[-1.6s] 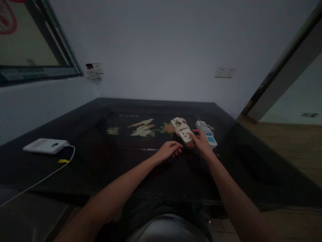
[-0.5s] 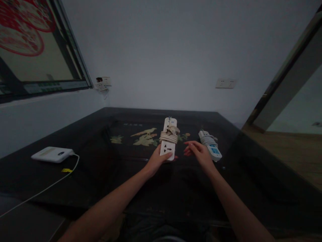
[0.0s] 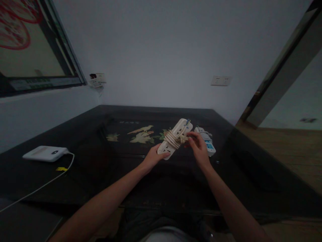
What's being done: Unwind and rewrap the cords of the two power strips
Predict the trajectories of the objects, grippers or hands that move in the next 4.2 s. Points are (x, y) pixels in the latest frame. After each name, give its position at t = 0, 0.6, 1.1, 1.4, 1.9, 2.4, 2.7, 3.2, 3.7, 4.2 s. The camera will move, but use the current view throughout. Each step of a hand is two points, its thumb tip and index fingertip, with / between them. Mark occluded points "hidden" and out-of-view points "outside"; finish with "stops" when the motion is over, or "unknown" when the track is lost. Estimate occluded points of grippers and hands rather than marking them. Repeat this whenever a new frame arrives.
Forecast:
cream-white power strip with cord: (175, 138) (174, 140) (173, 139) (173, 137) (176, 153) (162, 130) (166, 132) (177, 162) (170, 144) (154, 125)
left hand: (170, 154)/(169, 147) (169, 151)/(167, 149) (168, 148)/(169, 146) (166, 147)/(169, 144) (162, 151)/(166, 154) (151, 135)/(156, 134) (153, 137)/(158, 136) (156, 156)/(164, 159) (159, 146)/(164, 149) (144, 130)/(150, 129)
right hand: (188, 138)/(187, 135) (182, 141)/(183, 139) (188, 137)/(188, 139) (191, 135)/(188, 138) (198, 133)/(194, 134) (181, 146)/(179, 141) (173, 152)/(170, 154) (175, 147)/(175, 145) (199, 133)/(202, 140) (181, 149)/(178, 147)

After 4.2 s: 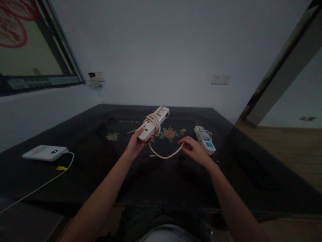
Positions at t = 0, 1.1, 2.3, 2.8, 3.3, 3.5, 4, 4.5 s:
cream-white power strip with cord: (154, 124) (182, 195) (176, 167) (153, 125) (162, 130) (169, 141) (173, 162) (166, 140)
left hand: (144, 129)/(149, 128) (163, 176)/(167, 179) (163, 160)/(167, 164) (144, 130)/(149, 128) (149, 133)/(155, 132) (154, 142)/(161, 143) (157, 156)/(163, 159) (153, 140)/(159, 139)
right hand: (181, 148)/(178, 145) (171, 154)/(165, 146) (184, 143)/(187, 141) (180, 146)/(182, 145) (167, 156)/(170, 157) (169, 151)/(168, 149) (177, 144)/(174, 142) (191, 134)/(189, 134)

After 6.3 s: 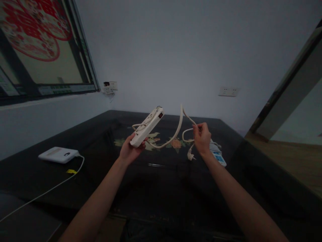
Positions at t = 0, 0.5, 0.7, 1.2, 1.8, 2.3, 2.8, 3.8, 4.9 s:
cream-white power strip with cord: (147, 126) (156, 175) (167, 189) (164, 141) (143, 131) (141, 131) (137, 131) (137, 129) (135, 132)
left hand: (135, 134)/(142, 132) (129, 158)/(141, 161) (146, 175)/(151, 175) (154, 144)/(158, 144) (145, 140)/(146, 137) (144, 142)/(143, 135) (139, 140)/(140, 134) stops
right hand: (194, 126)/(196, 129) (175, 132)/(176, 133) (175, 117)/(175, 119) (187, 98)/(187, 101) (173, 127)/(171, 127) (175, 160)/(167, 155) (186, 194)/(177, 182) (180, 163)/(170, 154) unknown

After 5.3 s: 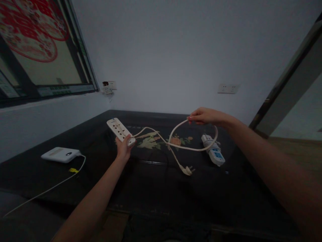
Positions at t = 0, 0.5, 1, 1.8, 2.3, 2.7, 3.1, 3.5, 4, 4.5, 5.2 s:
cream-white power strip with cord: (121, 132) (119, 130) (121, 130) (124, 129) (126, 129) (127, 129) (129, 130) (127, 131) (129, 132) (134, 132) (141, 132)
left hand: (131, 135)/(123, 134) (130, 135)/(122, 134) (132, 135)/(124, 133) (134, 135)/(127, 132) (135, 135)/(128, 132) (136, 136)/(130, 132) (138, 136)/(132, 133) (137, 136)/(130, 133) (137, 137)/(130, 133) (141, 138)/(136, 134) (145, 140)/(143, 134)
right hand: (186, 120)/(190, 126) (211, 91)/(209, 99) (211, 142)/(211, 146) (182, 154)/(181, 151) (175, 160)/(174, 154) (169, 146)/(169, 144) (144, 144)/(141, 146) (196, 216)/(172, 213) (214, 183)/(202, 179) (207, 164)/(203, 167) (186, 143)/(183, 144)

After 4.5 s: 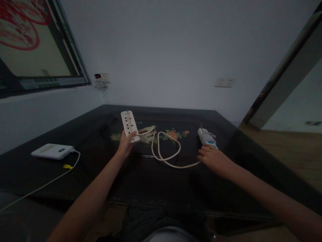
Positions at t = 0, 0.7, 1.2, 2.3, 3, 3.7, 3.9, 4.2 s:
cream-white power strip with cord: (130, 126) (137, 127) (142, 129) (158, 143) (152, 135) (147, 134) stops
left hand: (137, 133)/(132, 129) (142, 135)/(140, 129) (146, 138)/(143, 131) (157, 153)/(158, 142) (151, 142)/(152, 137) (150, 140)/(143, 134) (149, 140)/(142, 129) (148, 139)/(143, 128)
right hand: (203, 157)/(199, 159) (183, 137)/(180, 138) (176, 144)/(185, 141) (189, 134)/(189, 133) (176, 144)/(174, 141) (181, 139)/(179, 140) stops

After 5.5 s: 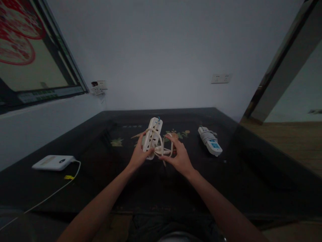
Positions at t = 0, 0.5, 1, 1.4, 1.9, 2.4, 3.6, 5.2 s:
cream-white power strip with cord: (152, 137) (156, 140) (158, 141) (158, 145) (150, 139) (136, 132) (141, 133) (160, 149)
left hand: (155, 148)/(146, 133) (159, 151)/(150, 134) (160, 152)/(150, 135) (158, 151)/(157, 142) (149, 143)/(151, 139) (134, 136)/(138, 131) (140, 137)/(142, 134) (156, 158)/(158, 143)
right hand: (161, 157)/(165, 138) (170, 152)/(162, 143) (173, 146)/(170, 143) (172, 149)/(173, 148) (220, 126)/(221, 128) (220, 130)/(219, 129) (222, 132)/(210, 138) unknown

